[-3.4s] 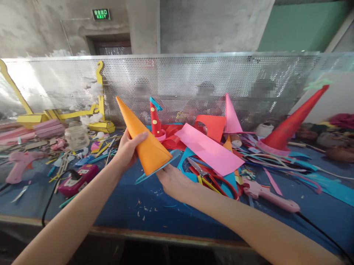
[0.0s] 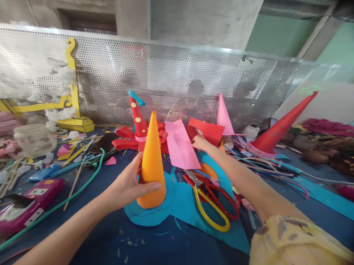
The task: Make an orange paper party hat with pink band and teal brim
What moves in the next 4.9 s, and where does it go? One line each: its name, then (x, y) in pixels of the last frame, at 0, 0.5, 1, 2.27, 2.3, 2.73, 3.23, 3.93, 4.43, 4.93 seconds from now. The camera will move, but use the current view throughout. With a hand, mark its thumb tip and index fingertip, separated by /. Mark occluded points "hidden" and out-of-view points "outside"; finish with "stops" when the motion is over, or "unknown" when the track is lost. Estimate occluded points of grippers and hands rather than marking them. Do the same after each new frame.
orange paper cone hat with teal brim: (152, 171) (151, 172) (151, 171) (147, 183) stops
long pink paper strip: hidden hidden (192, 132) (246, 172) (238, 175) (206, 191) (184, 195) (168, 168) (172, 193) (168, 206)
red paper sheet with round cutout: (207, 131) (207, 131) (225, 126) (203, 128) stops
left hand: (158, 183)/(155, 157) (160, 185)/(155, 161) (159, 184)/(155, 163) outside/(186, 208) outside/(187, 210) (169, 255)/(165, 223) (126, 223)/(145, 209) (119, 173)/(128, 172) (120, 225)/(140, 203) (150, 215)/(139, 197)

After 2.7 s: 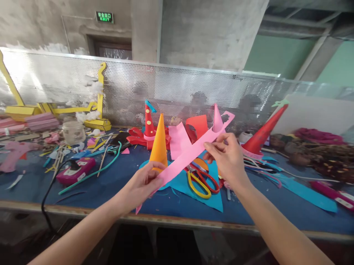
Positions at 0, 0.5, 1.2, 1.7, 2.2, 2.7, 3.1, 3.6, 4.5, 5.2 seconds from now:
orange paper cone hat with teal brim: (159, 149) (159, 149) (159, 149) (159, 149) (159, 149) (159, 149) (159, 149) (159, 149) (158, 148) (148, 144)
long pink paper strip: (189, 155) (173, 153) (167, 153) (169, 168) (166, 177) (157, 180) (157, 179) (154, 180) (149, 178) (180, 144)
left hand: (167, 180)/(166, 173) (148, 161)/(155, 162) (136, 154)/(141, 156) (138, 181)/(149, 174) (156, 181)/(148, 172) (158, 179)/(148, 175) (160, 178)/(148, 174) (157, 177)/(148, 172) (164, 166)/(160, 147) (147, 158)/(154, 138)
right hand: (204, 144)/(216, 144) (209, 150)/(209, 151) (181, 153)/(187, 155) (175, 167)/(175, 171) (168, 179)/(170, 177) (164, 178)/(166, 179) (163, 178)/(167, 179) (160, 179)/(160, 181) (158, 177)/(159, 179) (191, 161)/(190, 164)

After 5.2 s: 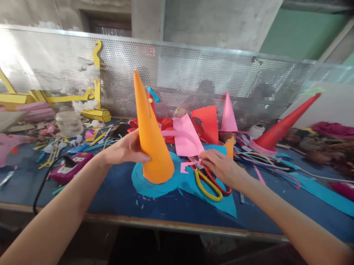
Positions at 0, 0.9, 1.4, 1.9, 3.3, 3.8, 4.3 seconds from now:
large pink paper sheet: (187, 136) (187, 136) (187, 136) (189, 135) (215, 152) (220, 167) (226, 188)
long pink paper strip: (191, 141) (208, 132) (203, 147) stops
left hand: (151, 160)/(159, 134) (146, 156)/(156, 139) (149, 154)/(156, 136) (150, 157)/(155, 140) (146, 151)/(151, 135) (164, 191)/(168, 186) (228, 214)/(235, 214)
right hand: (202, 161)/(200, 164) (214, 144)/(217, 146) (210, 142)/(212, 142) (197, 138)/(200, 136) (233, 151)/(227, 147) unknown

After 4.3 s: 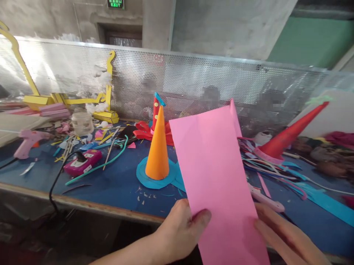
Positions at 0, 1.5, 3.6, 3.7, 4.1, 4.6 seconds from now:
large pink paper sheet: (218, 184) (182, 234) (170, 208) (168, 203) (167, 200) (170, 201)
left hand: (222, 211)/(231, 214) (172, 220)/(169, 199) (149, 193)/(155, 183) (149, 191)/(156, 183) (147, 186)/(146, 191) (137, 187)/(139, 194)
right hand: (250, 224)/(237, 205) (176, 241)/(169, 220) unknown

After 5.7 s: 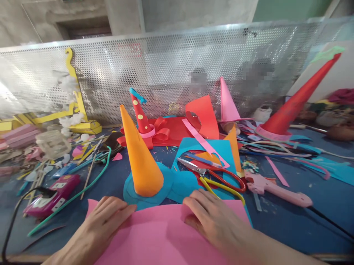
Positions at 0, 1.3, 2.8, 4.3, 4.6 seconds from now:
large pink paper sheet: (163, 237) (162, 259) (163, 263) (168, 257) (149, 254)
left hand: (118, 220)/(136, 214) (110, 261)/(125, 226) (137, 263)/(140, 225) outside/(105, 227) (118, 205)/(109, 169)
right hand: (188, 214)/(188, 217) (229, 238)/(202, 227) (212, 240)/(175, 240) (250, 255)/(228, 232) (199, 222)/(191, 220)

